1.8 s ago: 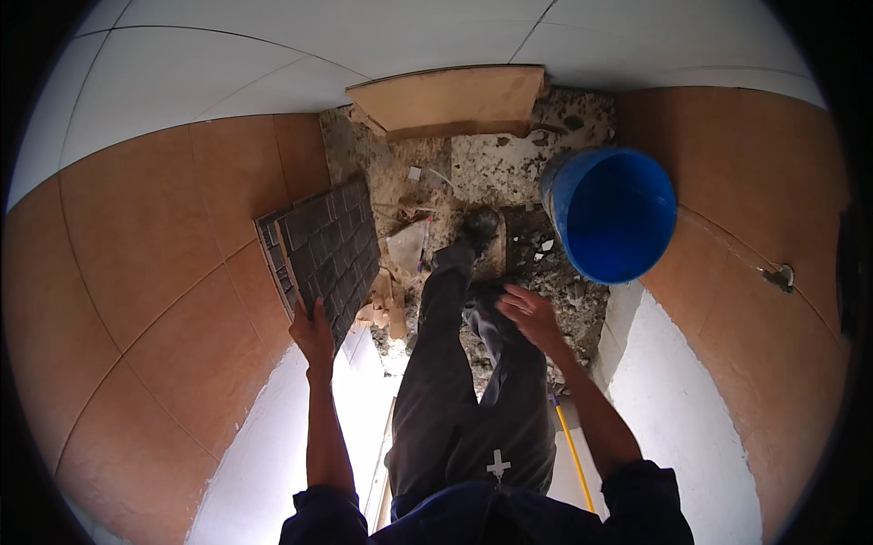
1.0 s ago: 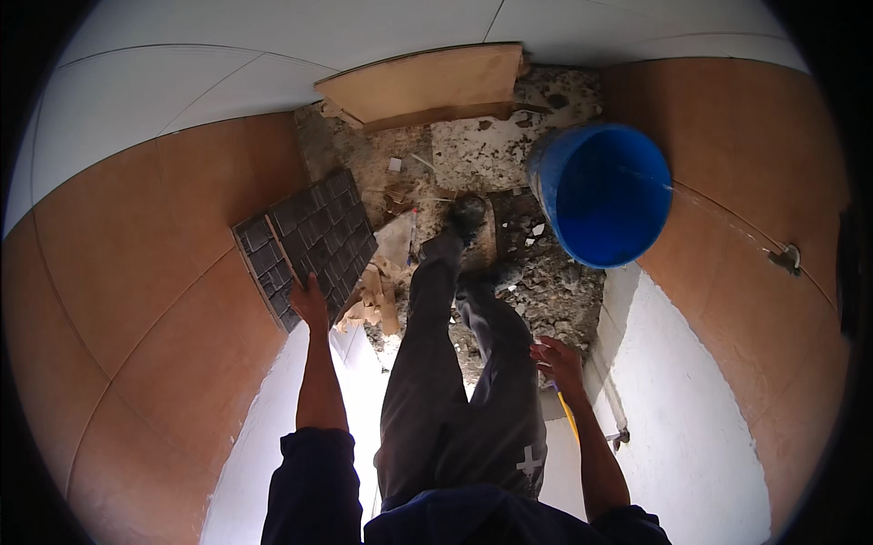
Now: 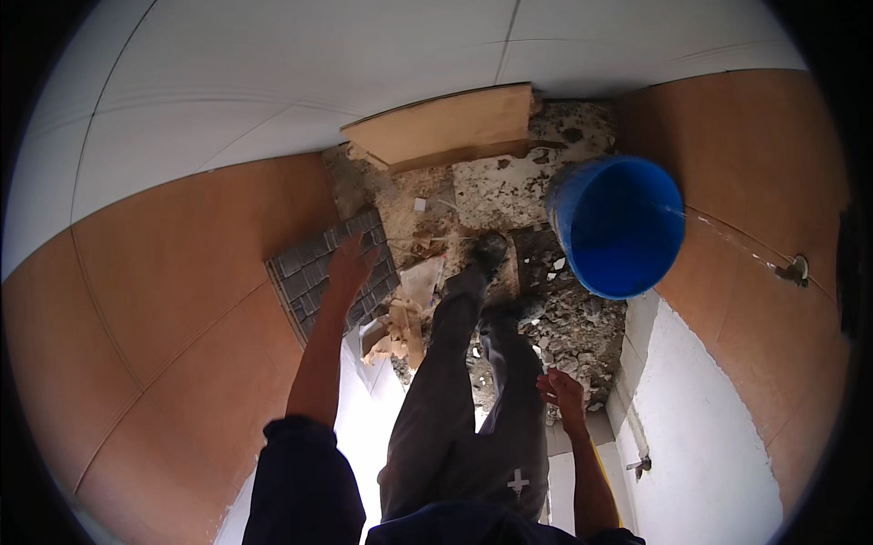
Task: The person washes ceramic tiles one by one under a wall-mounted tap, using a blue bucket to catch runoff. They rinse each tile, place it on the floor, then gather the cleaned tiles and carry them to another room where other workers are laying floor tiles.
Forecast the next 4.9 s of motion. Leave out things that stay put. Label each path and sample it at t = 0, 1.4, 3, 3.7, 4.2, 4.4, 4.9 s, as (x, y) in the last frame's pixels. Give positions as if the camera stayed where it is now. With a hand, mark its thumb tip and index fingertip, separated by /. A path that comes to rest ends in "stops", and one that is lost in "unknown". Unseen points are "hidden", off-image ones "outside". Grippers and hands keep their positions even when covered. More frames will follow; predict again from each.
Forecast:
dark grey tile with tan ribbed back: (442, 125) (450, 130) (606, 243) (591, 228) (600, 227) (619, 240) (647, 228)
left hand: (375, 253)/(358, 233) (417, 181)/(411, 179) (575, 233)/(563, 239) (699, 214)/(692, 217) (636, 145)/(618, 125) (651, 153)/(630, 137) (676, 125)/(657, 105)
right hand: (554, 376)/(548, 371) (553, 409)/(543, 403) (652, 324)/(624, 317) (643, 305)/(627, 290) (649, 302)/(630, 292) (660, 319)/(645, 307) (681, 319)/(670, 305)

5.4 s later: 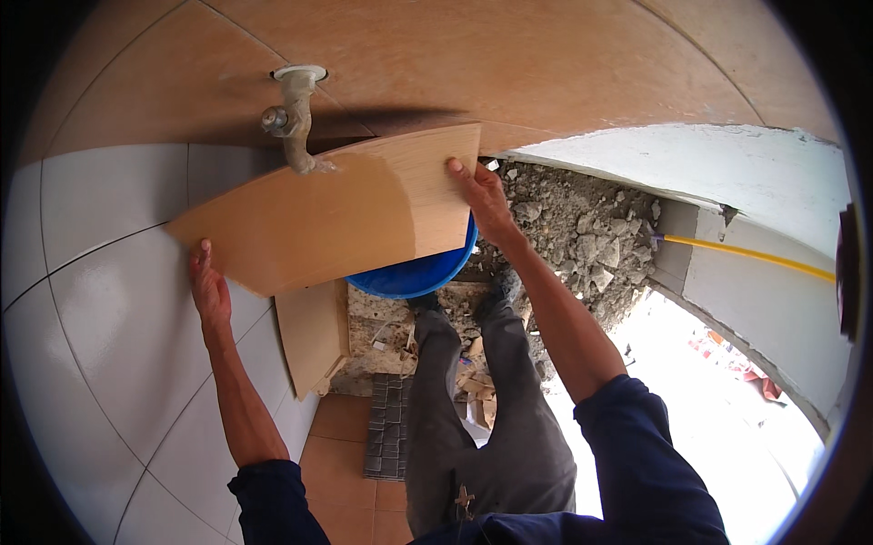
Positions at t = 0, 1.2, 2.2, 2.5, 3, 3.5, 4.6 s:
dark grey tile with tan ribbed back: (348, 211) (308, 274) (339, 255) (367, 221) (348, 210) (416, 207) (477, 208)
left hand: (203, 248)/(205, 239) (225, 377)/(223, 360) (222, 327)/(214, 309) (234, 251)/(229, 235) (204, 261)/(202, 244) (277, 207)/(275, 194) (293, 150)/(321, 139)
right hand: (454, 163)/(440, 167) (348, 195)/(350, 195) (438, 180)/(428, 177) (501, 165)/(483, 167) (457, 154)/(446, 156) (572, 183)/(550, 189) (652, 242)/(641, 218)

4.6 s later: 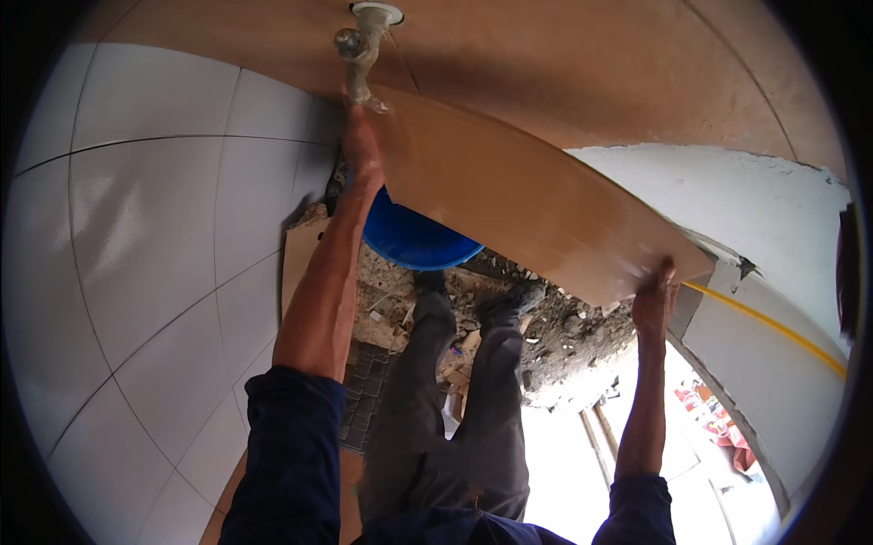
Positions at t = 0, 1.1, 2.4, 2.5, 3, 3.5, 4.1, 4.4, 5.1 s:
dark grey tile with tan ribbed back: (511, 191) (503, 164) (563, 329) (558, 330) (575, 297) (599, 292) (468, 419) (351, 397) (340, 447)
metal tap handle: (348, 42) (348, 42) (348, 28) (348, 27) (352, 33) (373, 38) stops
left hand: (347, 92)/(375, 91) (319, 71)/(345, 82) (367, 21)/(339, 49) (381, 21)/(335, 52) (380, 53)/(362, 35) (392, 45)/(375, 19) (581, 476)/(504, 427) (506, 426)/(430, 409) (396, 473)/(396, 474)
right hand: (670, 269)/(664, 247) (667, 211)/(653, 196) (659, 429)/(660, 399) (657, 424)/(662, 395) (685, 404)/(676, 376) (706, 388)/(691, 360) (626, 500)/(679, 438) (378, 445)/(387, 424) (370, 492)/(368, 461)

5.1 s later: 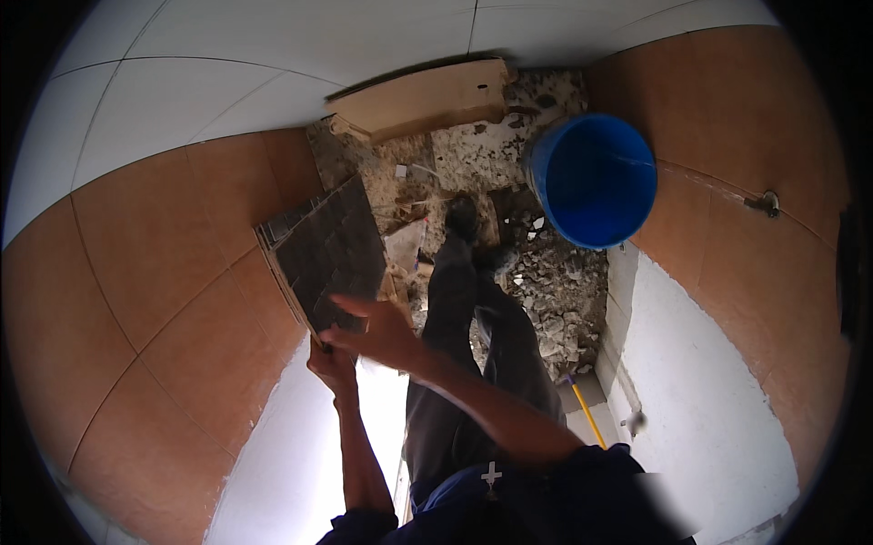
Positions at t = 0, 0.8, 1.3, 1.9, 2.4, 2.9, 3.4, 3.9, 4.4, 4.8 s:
dark grey tile with tan ribbed back: (331, 256) (338, 246) (338, 238) (332, 240) stops
left hand: (334, 331)/(328, 331) (326, 292)/(312, 291) (330, 268)/(316, 276) (302, 285)/(289, 294) (298, 303)/(281, 305) (341, 364)/(342, 376) (346, 383)/(349, 388) (342, 376)/(344, 379) (340, 374)/(343, 378) (340, 368)/(344, 370)
right hand: (327, 340)/(338, 297) (549, 333)/(543, 331) (646, 318)/(648, 304) (770, 235)/(779, 217) (775, 225)/(775, 216) (785, 215)/(783, 226) (778, 229)/(779, 207) (779, 224)/(780, 205) stops

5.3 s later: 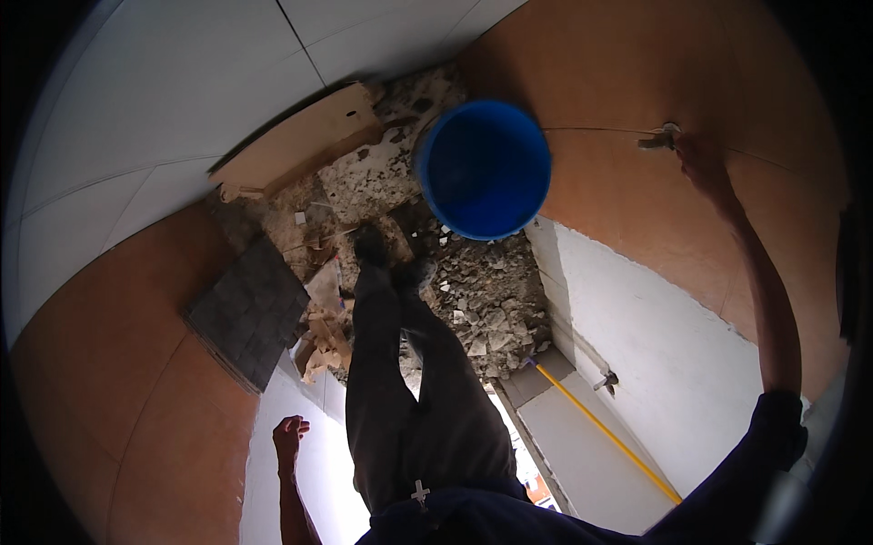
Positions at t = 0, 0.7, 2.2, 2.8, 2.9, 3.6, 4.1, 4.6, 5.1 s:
left hand: (297, 419)/(301, 419) (290, 409)/(295, 409) (443, 136)/(423, 130) (485, 342)/(486, 321) (490, 391)/(493, 372) (485, 448)/(483, 442) (496, 455)/(497, 447) (485, 440)/(480, 438) (509, 463)/(505, 462)
right hand: (676, 130)/(677, 153) (641, 146)/(641, 160) (372, 461)/(360, 448) (391, 493)/(385, 486) (391, 505)/(386, 498) (435, 509)/(429, 504) (446, 511)/(441, 508) (490, 497)/(486, 496) (577, 505)/(574, 500)

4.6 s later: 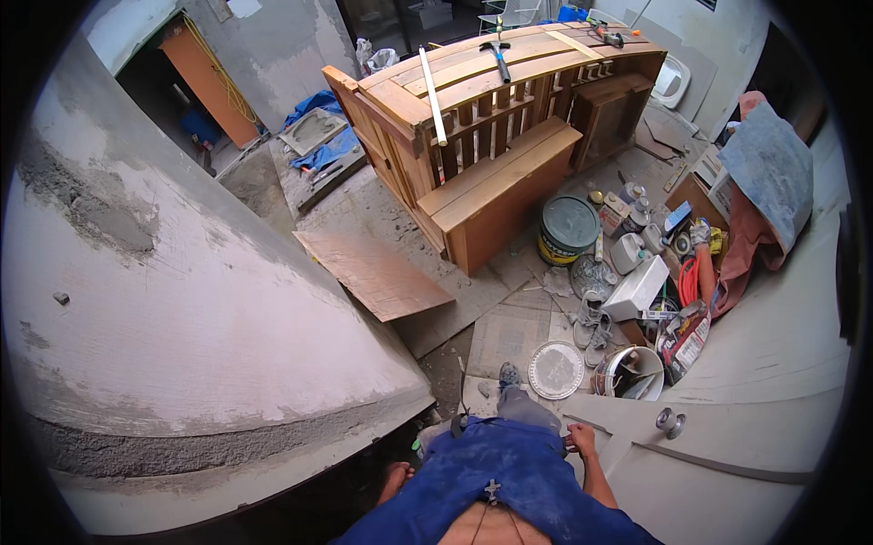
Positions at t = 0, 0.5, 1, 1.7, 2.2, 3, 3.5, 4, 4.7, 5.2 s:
left hand: (410, 464)/(413, 465) (444, 439)/(448, 440) (458, 414)/(460, 414) (441, 368)/(446, 370) (453, 391)/(458, 393) (504, 392)/(509, 391) (484, 371)/(481, 379) (518, 353)/(507, 361) (506, 352)/(499, 352) (519, 343)/(512, 345)
right hand: (569, 425)/(568, 430) (555, 269)/(551, 274) (465, 229)/(464, 233) (336, 195)/(315, 201) (262, 236)/(258, 234) (434, 213)/(443, 227) (557, 219)/(562, 225) (595, 238)/(596, 243) (582, 252)/(579, 254) (579, 239)/(580, 244)

